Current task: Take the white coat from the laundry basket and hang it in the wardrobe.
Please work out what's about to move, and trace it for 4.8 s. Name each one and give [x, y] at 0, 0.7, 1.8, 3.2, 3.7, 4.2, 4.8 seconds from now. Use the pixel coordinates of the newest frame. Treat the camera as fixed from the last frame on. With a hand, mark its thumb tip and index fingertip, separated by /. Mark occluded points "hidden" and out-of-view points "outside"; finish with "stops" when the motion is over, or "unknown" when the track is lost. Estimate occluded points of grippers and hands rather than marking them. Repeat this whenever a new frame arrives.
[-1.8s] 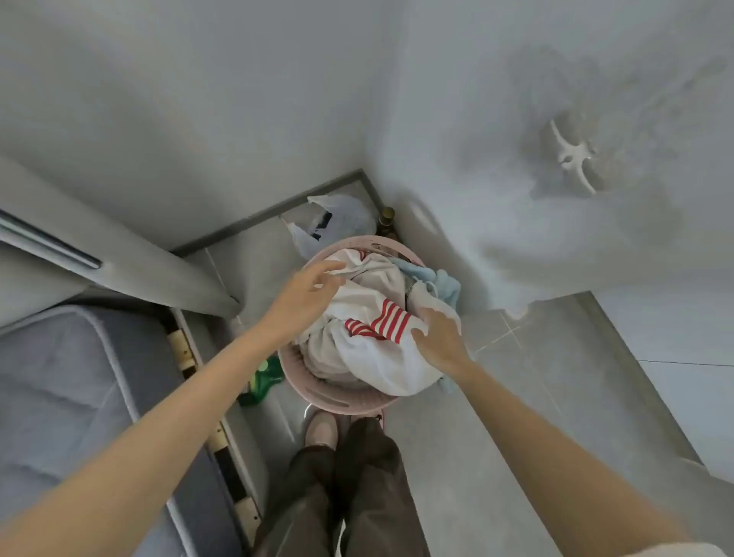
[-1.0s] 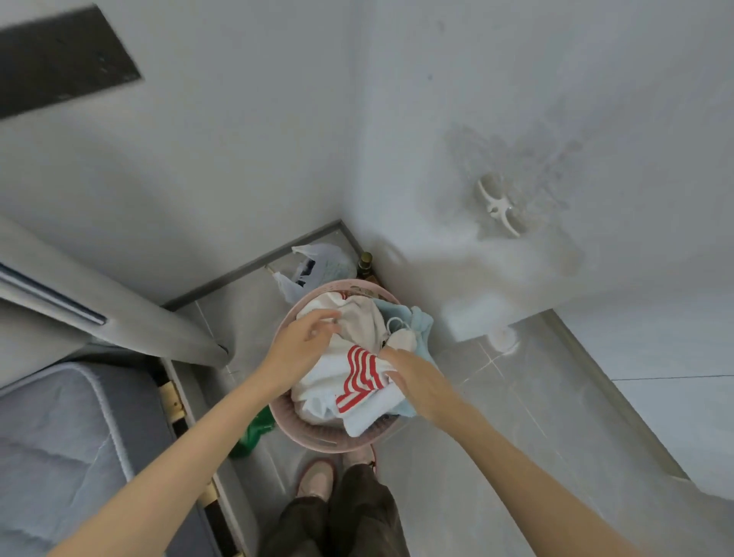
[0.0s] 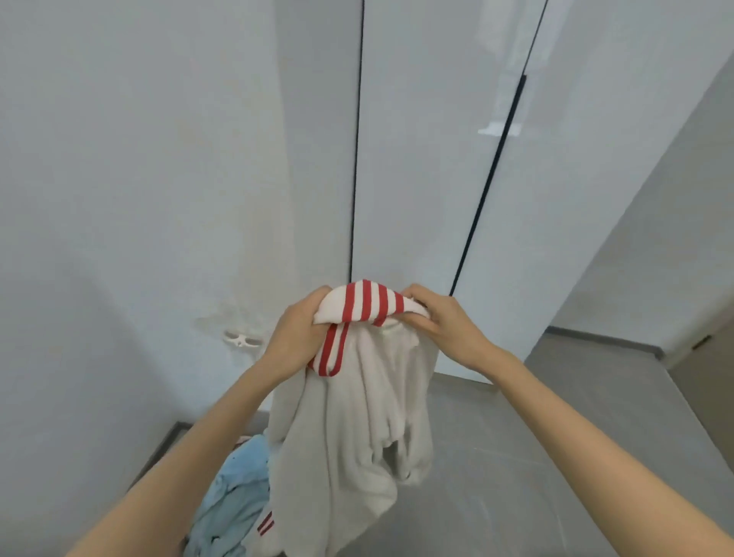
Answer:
white hooded jacket with red stripes: [350, 408] [430, 427] [552, 472] [438, 366] [418, 272] [442, 205] [450, 207]
white wardrobe door with black handle: [573, 172] [573, 172] [573, 172] [573, 172] [573, 172] [569, 139] [571, 153]
left hand: [327, 306]/[340, 308] [416, 294]/[424, 297] [528, 330]/[509, 344] [444, 207]/[451, 219] [445, 174]/[437, 180] [452, 146]/[447, 147] [461, 146]/[456, 149]
right hand: [394, 310]/[396, 314] [502, 352]/[480, 349] [610, 369]/[616, 359] [484, 262]/[481, 263] [496, 201]/[493, 193] [493, 152]/[500, 144] [495, 149]/[497, 152]

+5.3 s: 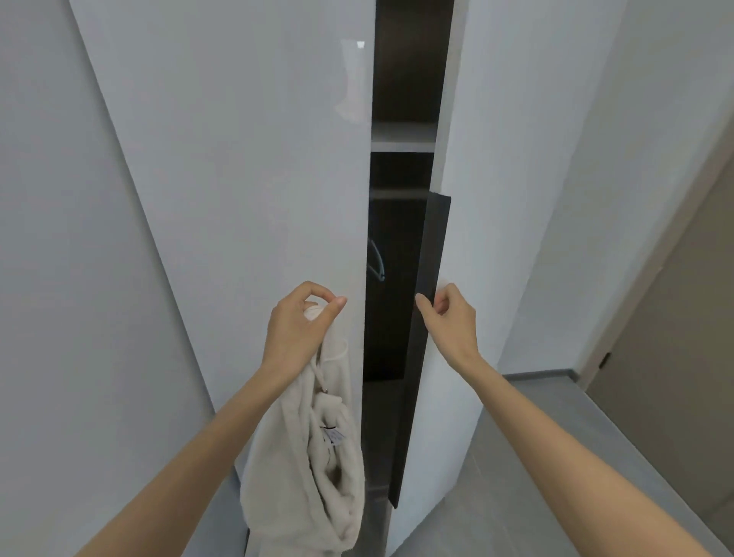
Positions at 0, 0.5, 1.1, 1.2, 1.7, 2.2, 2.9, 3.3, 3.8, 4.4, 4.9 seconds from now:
white hooded jacket with red stripes: [307, 448] [364, 488] [462, 502] [464, 497] [483, 480] [478, 427] [466, 339] [442, 328] [451, 370] [446, 451] [366, 467]
white wardrobe door with black handle: [493, 253] [536, 284] [595, 300] [593, 297] [594, 278] stops
plain white wardrobe door: [264, 253] [264, 253] [264, 253] [264, 253] [264, 253] [264, 253] [264, 253] [260, 250] [259, 282] [177, 342] [103, 341]
left hand: [343, 297]/[335, 302] [385, 306]/[377, 310] [499, 324]/[494, 329] [496, 320]/[489, 326] [505, 316]/[501, 318] [474, 255]/[476, 266] [385, 222]/[367, 180] [350, 227]/[365, 182] [349, 261]/[345, 207] [230, 361]/[174, 298] [29, 430]/outside
right hand: [419, 298]/[432, 309] [514, 339]/[536, 353] [691, 366]/[710, 364] [703, 365]/[723, 360] [578, 347]/[576, 338] [498, 322]/[498, 332] [448, 259]/[452, 260] [438, 251]/[442, 251] [435, 264]/[441, 267] [390, 304]/[401, 307] [307, 323]/[320, 321]

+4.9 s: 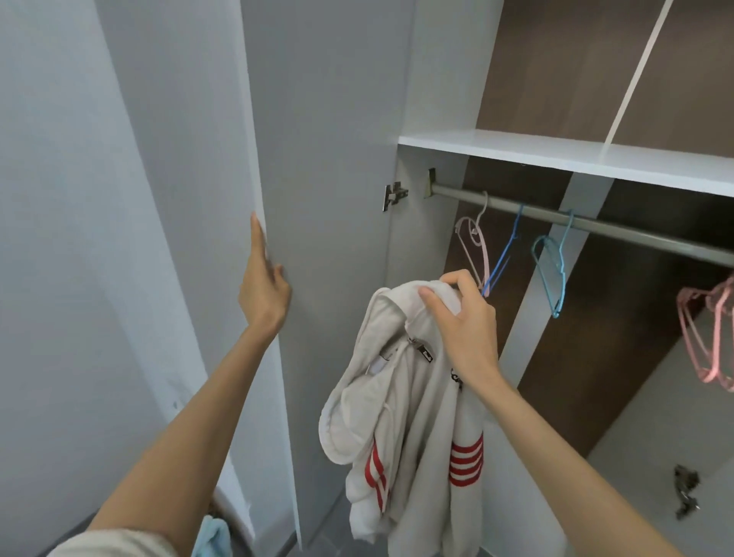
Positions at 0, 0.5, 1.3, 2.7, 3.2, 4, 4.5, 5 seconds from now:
white hooded jacket with red stripes: [411, 419] [382, 406] [403, 366] [406, 295] [381, 341] outside hidden hidden
plain white wardrobe door: [327, 258] [326, 256] [307, 232] [307, 232] [307, 232] [307, 232] hidden hidden
pale pink plastic hanger: [474, 241] [474, 241] [474, 241] [476, 232] [474, 264] outside hidden hidden
left hand: [273, 272]/[249, 218] [288, 292]/[257, 246] [411, 289]/[419, 290] [415, 230]/[413, 240] [411, 267]/[408, 277] outside unknown
right hand: [424, 287]/[436, 292] [408, 282]/[417, 282] [437, 272]/[443, 275] [490, 220]/[490, 222] [492, 251]/[490, 254] outside unknown

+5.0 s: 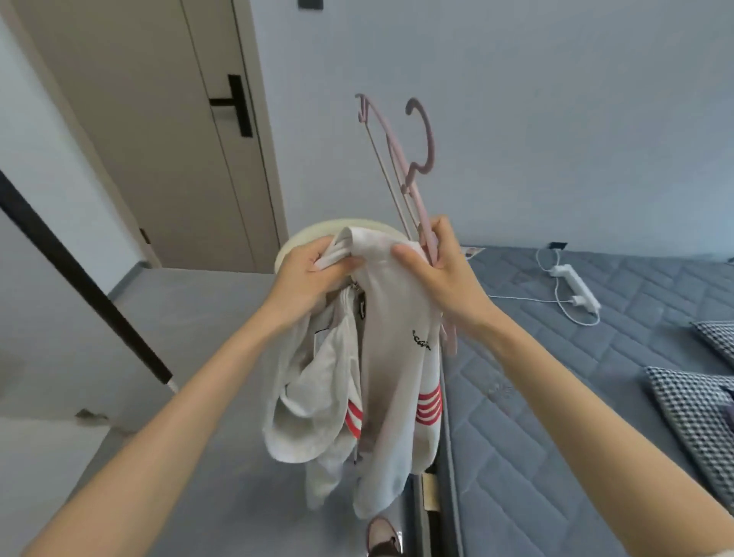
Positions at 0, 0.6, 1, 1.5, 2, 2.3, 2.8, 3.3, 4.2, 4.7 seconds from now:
white hooded jacket with red stripes: [361, 368] [569, 359] [541, 373] [510, 395] [520, 392] [517, 409] [510, 416] [524, 410] [520, 412] [531, 418]
pale pink plastic hanger: [411, 201] [651, 208] [587, 260] [542, 295] [572, 297] [593, 357] [591, 377] stops
left hand: [359, 259]/[345, 269] [579, 250]/[573, 253] [531, 307]/[529, 302] [472, 321]/[469, 330] [516, 332]/[504, 301] [514, 371]/[512, 352] [501, 387]/[485, 376] [468, 351]/[469, 356] [483, 384]/[479, 374] [529, 412]/[525, 396]
right hand: [393, 243]/[423, 248] [621, 236]/[652, 248] [568, 288]/[590, 296] [530, 314]/[547, 321] [566, 313]/[570, 319] [587, 366]/[589, 367] [521, 388]/[530, 393] [601, 368]/[596, 369] [569, 383]/[568, 383] [553, 418]/[548, 402]

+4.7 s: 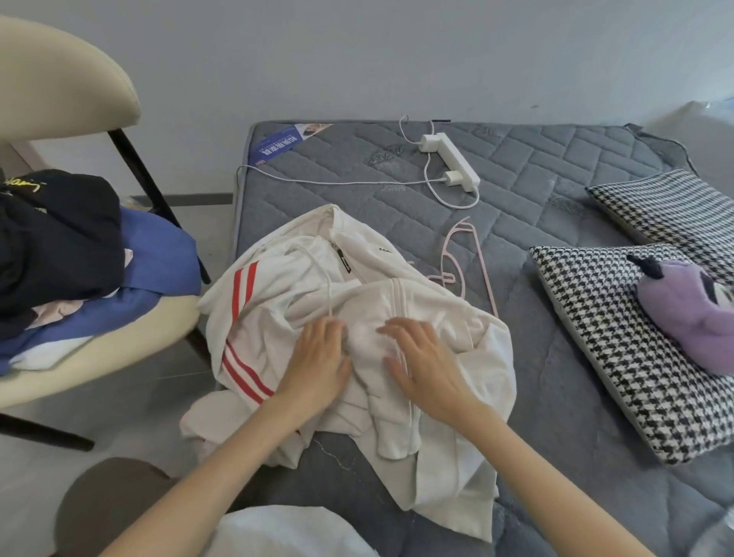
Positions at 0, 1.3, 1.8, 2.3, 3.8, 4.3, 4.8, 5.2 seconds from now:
white hooded jacket with red stripes: [361, 362] [357, 402] [350, 398] [350, 340] [351, 345] [354, 350] [359, 343] [359, 331]
pale pink plastic hanger: [468, 273] [468, 273] [468, 273] [468, 273] [468, 273] [468, 273] [483, 281] [475, 246]
left hand: [351, 353]/[347, 326] [271, 509]/[277, 492] [304, 332]/[311, 307] [311, 292]/[320, 269] [323, 284]/[333, 258] [322, 282]/[335, 251] [335, 279]/[339, 248] [317, 273]/[327, 275]
right hand: [388, 358]/[382, 330] [390, 539]/[378, 496] [368, 360]/[360, 348] [392, 280]/[406, 269] [369, 308]/[372, 312] [379, 311]/[391, 321] [458, 306]/[462, 286] [474, 280]/[473, 267]

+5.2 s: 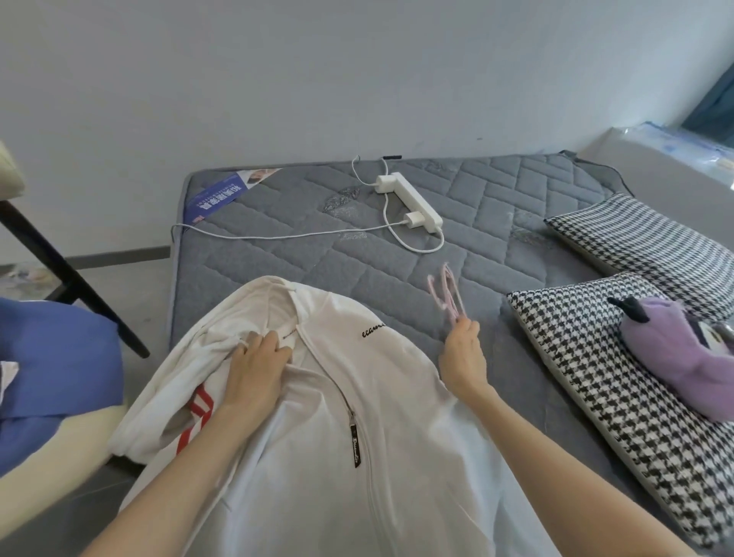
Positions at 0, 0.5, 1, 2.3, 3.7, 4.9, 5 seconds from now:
white hooded jacket with red stripes: [333, 425] [328, 448] [329, 462] [299, 447] [309, 454] [328, 438] [330, 441]
pale pink plastic hanger: [454, 308] [374, 336] [347, 363] [261, 361] [261, 354] [286, 335] [286, 335]
left hand: [274, 360]/[287, 359] [255, 387]/[248, 385] [240, 376]/[248, 355] [205, 370]/[188, 385] [188, 391]/[172, 384] [339, 378]/[353, 349] [356, 398]/[374, 369]
right hand: [458, 346]/[454, 329] [361, 295]/[359, 310] [326, 328]/[340, 346] [288, 366]/[307, 380] [379, 318]/[379, 319] [416, 377]/[423, 375] [411, 379]/[426, 383]

